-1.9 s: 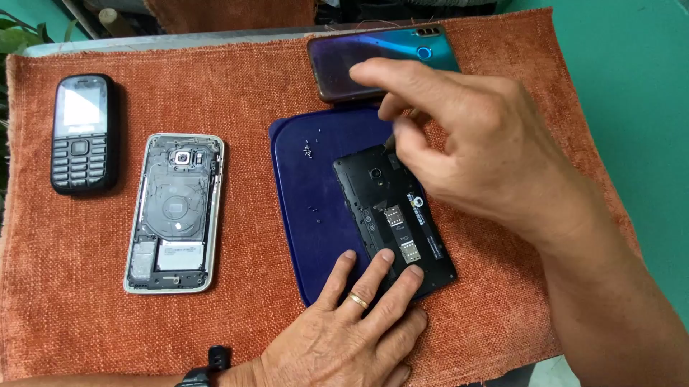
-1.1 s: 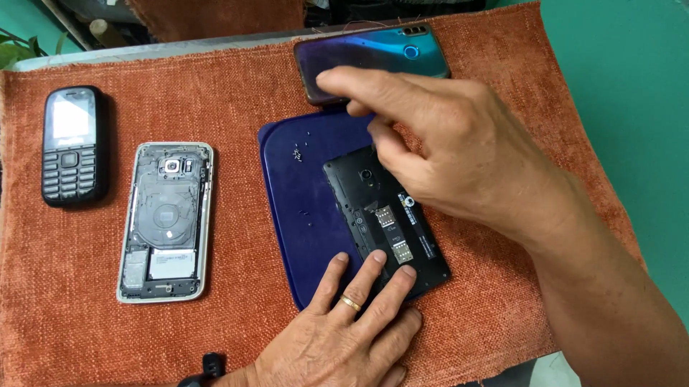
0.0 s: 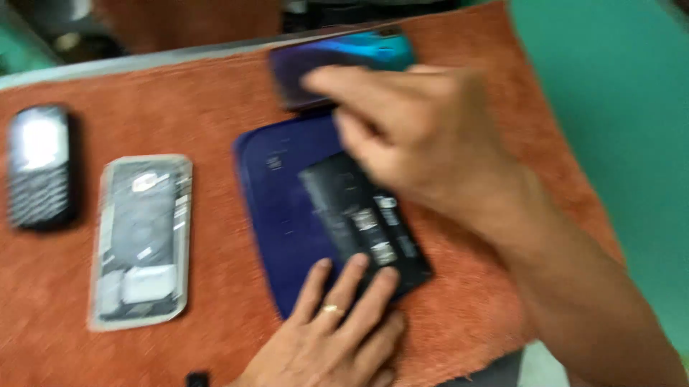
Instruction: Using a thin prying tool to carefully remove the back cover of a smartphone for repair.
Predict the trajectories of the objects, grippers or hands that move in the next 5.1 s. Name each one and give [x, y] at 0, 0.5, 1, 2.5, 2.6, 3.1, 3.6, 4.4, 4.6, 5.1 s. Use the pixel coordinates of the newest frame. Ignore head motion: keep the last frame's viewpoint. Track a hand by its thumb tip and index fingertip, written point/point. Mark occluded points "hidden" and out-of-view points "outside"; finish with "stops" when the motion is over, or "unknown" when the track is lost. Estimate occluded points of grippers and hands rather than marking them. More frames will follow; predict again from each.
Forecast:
right hand: [347, 104]/[312, 80] [375, 122]/[300, 90] [355, 117]/[308, 81] [335, 111]/[306, 86] [334, 102]/[321, 83] [352, 111]/[307, 86] [362, 123]/[300, 97] [353, 100]/[303, 76] [325, 114]/[306, 85] [335, 95]/[328, 84]

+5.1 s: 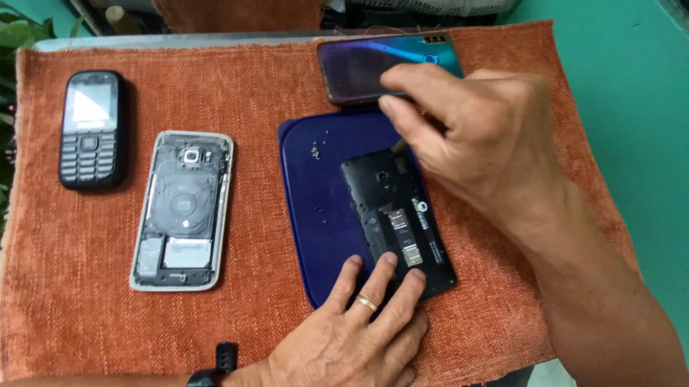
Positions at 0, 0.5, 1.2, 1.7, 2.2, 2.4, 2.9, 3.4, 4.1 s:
thin brown-handled screwdriver: [405, 142] hidden hidden [414, 117] [418, 119] [430, 114] [450, 112] [433, 123] [409, 139]
right hand: [388, 95]/[385, 83] [403, 95]/[379, 93] [412, 121]/[358, 79] [388, 118]/[365, 62] [411, 101]/[384, 61] [439, 90]/[406, 40] [459, 86]/[433, 41] [443, 90]/[416, 55] [413, 108]/[386, 80]

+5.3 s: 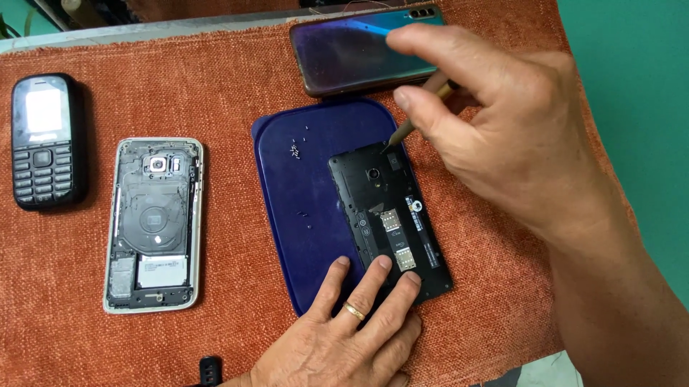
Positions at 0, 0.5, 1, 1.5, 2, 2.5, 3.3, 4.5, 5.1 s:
thin brown-handled screwdriver: [415, 116] [400, 137] [397, 137] [395, 137] [393, 141] [410, 115] [401, 137] [389, 144] hidden
right hand: [402, 89]/[394, 41] [393, 93]/[381, 61] [411, 111]/[362, 63] [406, 105]/[366, 64] [388, 102]/[367, 63] [392, 106]/[369, 52] [394, 98]/[379, 55] [385, 106]/[353, 73] [378, 101]/[370, 72]

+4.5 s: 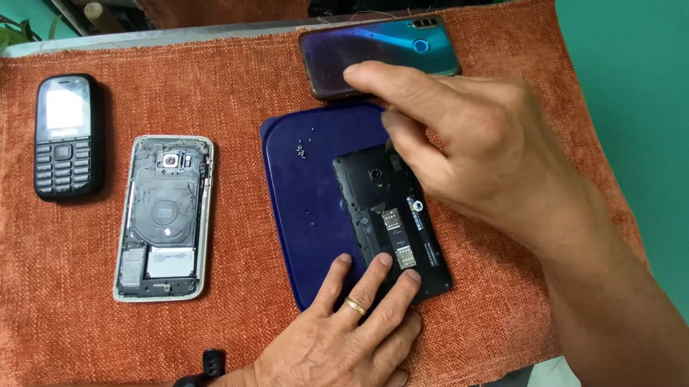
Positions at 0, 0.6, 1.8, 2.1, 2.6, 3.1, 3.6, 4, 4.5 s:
thin brown-handled screwdriver: [391, 141] hidden [401, 144] [401, 144] [411, 130] [421, 116] [397, 123] [376, 148] hidden
black smartphone with exposed SIM slots: [393, 225] [386, 228] [390, 226] [390, 226] [391, 226] [392, 227] [372, 227] stops
left hand: [413, 367]/[420, 317] [405, 352]/[417, 318] [409, 368]/[420, 321] [410, 367]/[420, 321] [411, 368]/[420, 319] [413, 368]/[416, 319] [414, 366]/[423, 320] [412, 370]/[415, 314] [410, 370]/[414, 310]
right hand: [387, 106]/[357, 73] [381, 101]/[373, 73] [398, 106]/[364, 72] [402, 98]/[371, 66] [409, 115]/[363, 59] [394, 104]/[375, 49] [395, 114]/[358, 69] [399, 109]/[356, 80] [373, 121]/[341, 82]

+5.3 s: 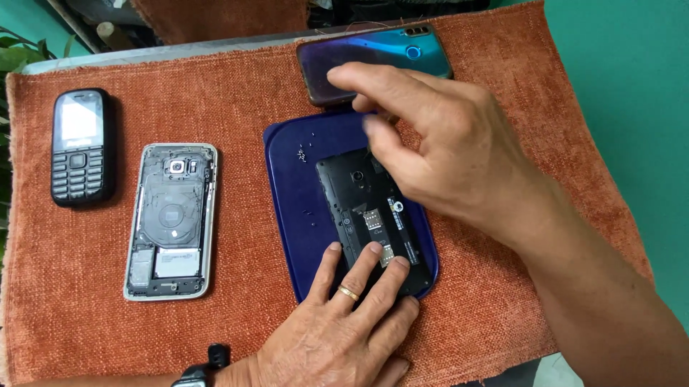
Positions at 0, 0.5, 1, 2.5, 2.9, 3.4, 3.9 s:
right hand: [374, 113]/[339, 73] [377, 104]/[353, 70] [381, 112]/[342, 75] [363, 106]/[353, 82] [365, 112]/[342, 74] [388, 119]/[333, 80] [386, 116]/[339, 75]

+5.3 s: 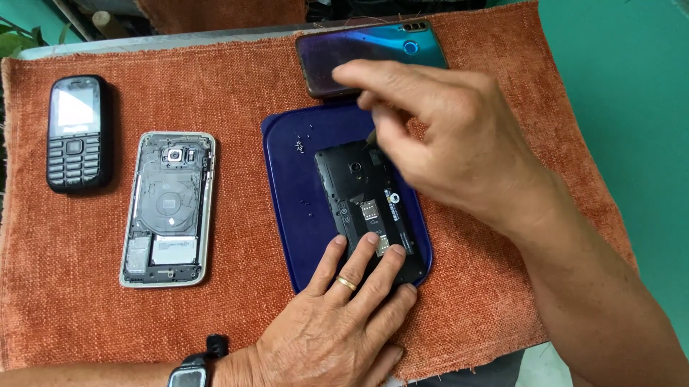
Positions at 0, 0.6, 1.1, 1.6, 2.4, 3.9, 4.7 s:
thin brown-handled screwdriver: [375, 134] [385, 127] [378, 134] [390, 113] [391, 116] [399, 114] [397, 119]
right hand: [376, 101]/[343, 69] [370, 97]/[359, 59] [385, 97]/[357, 64] [377, 110]/[346, 56] [392, 103]/[355, 45] [381, 108]/[359, 52] [393, 103]/[367, 45]

